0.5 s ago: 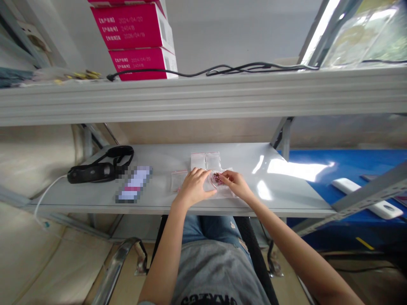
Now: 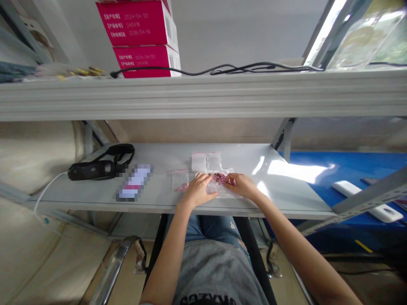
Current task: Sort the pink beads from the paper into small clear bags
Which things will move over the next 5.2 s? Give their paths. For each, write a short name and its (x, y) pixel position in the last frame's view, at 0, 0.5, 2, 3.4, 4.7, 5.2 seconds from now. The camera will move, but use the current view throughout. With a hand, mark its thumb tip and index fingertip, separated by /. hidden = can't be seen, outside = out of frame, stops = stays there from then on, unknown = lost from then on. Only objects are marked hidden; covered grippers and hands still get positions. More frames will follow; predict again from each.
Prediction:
right hand: (227, 183)/(227, 184) (226, 181)/(224, 181) (225, 182)/(224, 181) (224, 185)/(222, 183) (225, 184)/(224, 184) (221, 184)/(218, 183)

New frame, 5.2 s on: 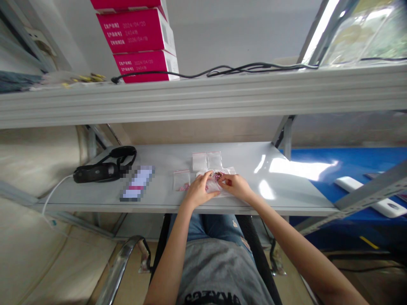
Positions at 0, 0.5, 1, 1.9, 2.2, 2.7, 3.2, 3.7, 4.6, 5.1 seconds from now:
small clear zip bag: (212, 184) (212, 184) (211, 184) (212, 184) (212, 184) (212, 184) (212, 184) (214, 182) (218, 175) (221, 177)
left hand: (217, 193)/(213, 172) (218, 193)/(213, 172) (218, 193)/(213, 172) (217, 193)/(213, 172) (219, 193)/(213, 172) (219, 193)/(214, 172) (218, 193)/(213, 172) (211, 175)/(211, 170) (213, 168)/(213, 172) (218, 169)/(218, 173)
right hand: (222, 183)/(219, 182) (233, 177)/(232, 174) (229, 179)/(231, 179) (221, 183)/(218, 182) (230, 181)/(230, 180) (229, 182)/(230, 183) (218, 182)/(220, 187) (224, 176)/(223, 179) (227, 169)/(225, 175) (227, 171)/(226, 176)

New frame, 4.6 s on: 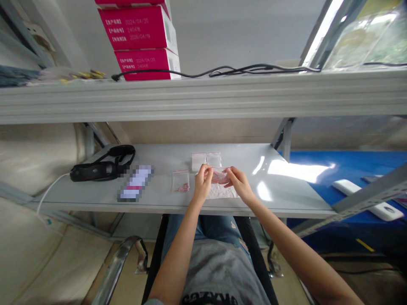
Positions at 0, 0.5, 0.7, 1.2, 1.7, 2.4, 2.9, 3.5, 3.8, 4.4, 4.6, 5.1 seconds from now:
small clear zip bag: (218, 176) (221, 178) (223, 180) (224, 182) (210, 181) (183, 177) (180, 180) stops
small clear zip bag: hidden hidden hidden hidden hidden (200, 162) (200, 162) (200, 162) (207, 159) (210, 174) (212, 177) (215, 181)
left hand: (213, 169)/(212, 173) (217, 170)/(218, 174) (218, 171)/(218, 174) (224, 173)/(222, 175) (202, 171)/(202, 172) (177, 169)/(176, 172) (198, 171)/(199, 168) (197, 168)/(198, 171) (198, 158)/(198, 160) (202, 168)/(198, 164) (218, 187)/(210, 163) (223, 192)/(220, 169)
right hand: (227, 170)/(224, 176) (227, 172)/(225, 178) (226, 172)/(224, 177) (227, 174)/(225, 177) (227, 173)/(225, 166) (230, 170)/(227, 169) (231, 169)/(228, 170) (231, 168)/(228, 170) (232, 168)/(228, 167) (223, 174)/(224, 178) (220, 177)/(220, 181) (220, 178)/(220, 179)

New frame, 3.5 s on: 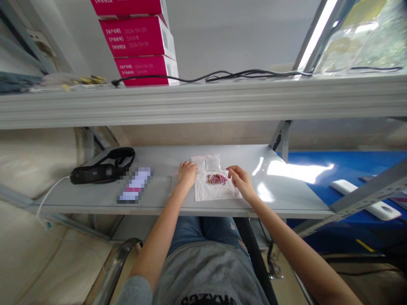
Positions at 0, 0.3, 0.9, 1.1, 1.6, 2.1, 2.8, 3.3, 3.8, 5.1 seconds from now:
small clear zip bag: (199, 164) (205, 161) (209, 175) (210, 179) (213, 182) (215, 184) stops
left hand: (196, 170)/(197, 172) (197, 160)/(197, 162) (200, 170)/(197, 166) (217, 188)/(209, 164) (222, 193)/(218, 170) (222, 194)/(219, 175) (221, 194)/(216, 179) stops
right hand: (230, 170)/(227, 171) (230, 169)/(227, 169) (221, 175)/(222, 179) (218, 178)/(219, 182) (219, 179)/(219, 180) (225, 179)/(227, 179) (224, 182)/(223, 183) (228, 181)/(227, 180) (227, 182)/(227, 181) (225, 183)/(224, 182)

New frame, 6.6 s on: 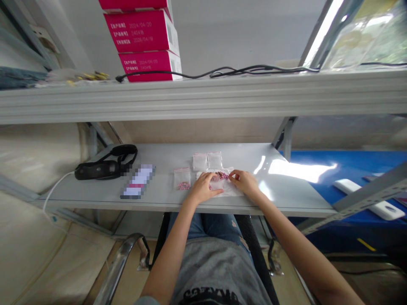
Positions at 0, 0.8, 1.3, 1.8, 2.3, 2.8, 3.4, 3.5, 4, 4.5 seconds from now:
small clear zip bag: (216, 183) (216, 183) (216, 183) (216, 183) (215, 183) (215, 183) (215, 182) (216, 182) (215, 177) (216, 170)
left hand: (223, 191)/(219, 178) (222, 191)/(219, 178) (223, 191)/(219, 178) (222, 191)/(219, 177) (222, 191)/(218, 177) (223, 191)/(219, 178) (222, 190)/(218, 177) (222, 190)/(218, 177) (216, 176)/(213, 168) (210, 166)/(209, 168)
right hand: (231, 178)/(230, 177) (230, 178)/(230, 177) (231, 180)/(229, 179) (224, 181)/(222, 181) (223, 174)/(224, 176) (221, 173)/(222, 174) (222, 177)/(223, 183) (222, 177)/(224, 184) (224, 175)/(224, 177) (225, 171)/(220, 170)

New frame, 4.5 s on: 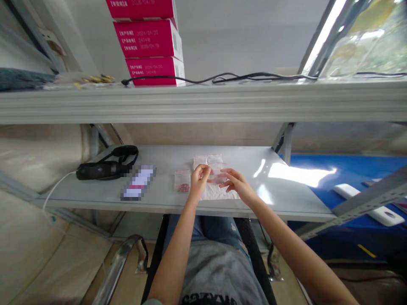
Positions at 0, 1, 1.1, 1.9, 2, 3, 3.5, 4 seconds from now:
small clear zip bag: (217, 173) (217, 182) (217, 182) (218, 185) (218, 185) (205, 177) (183, 176) (182, 178)
left hand: (210, 168)/(210, 170) (213, 173)/(212, 179) (214, 174)/(213, 178) (219, 179)/(218, 179) (219, 180)/(218, 180) (195, 168)/(199, 172) (178, 165)/(179, 171) (193, 166)/(192, 163)
right hand: (225, 173)/(221, 172) (224, 175)/(222, 181) (224, 175)/(222, 180) (221, 179)/(219, 180) (221, 179)/(219, 181) (227, 175)/(223, 171) (227, 175)/(222, 176) (226, 175)/(222, 177)

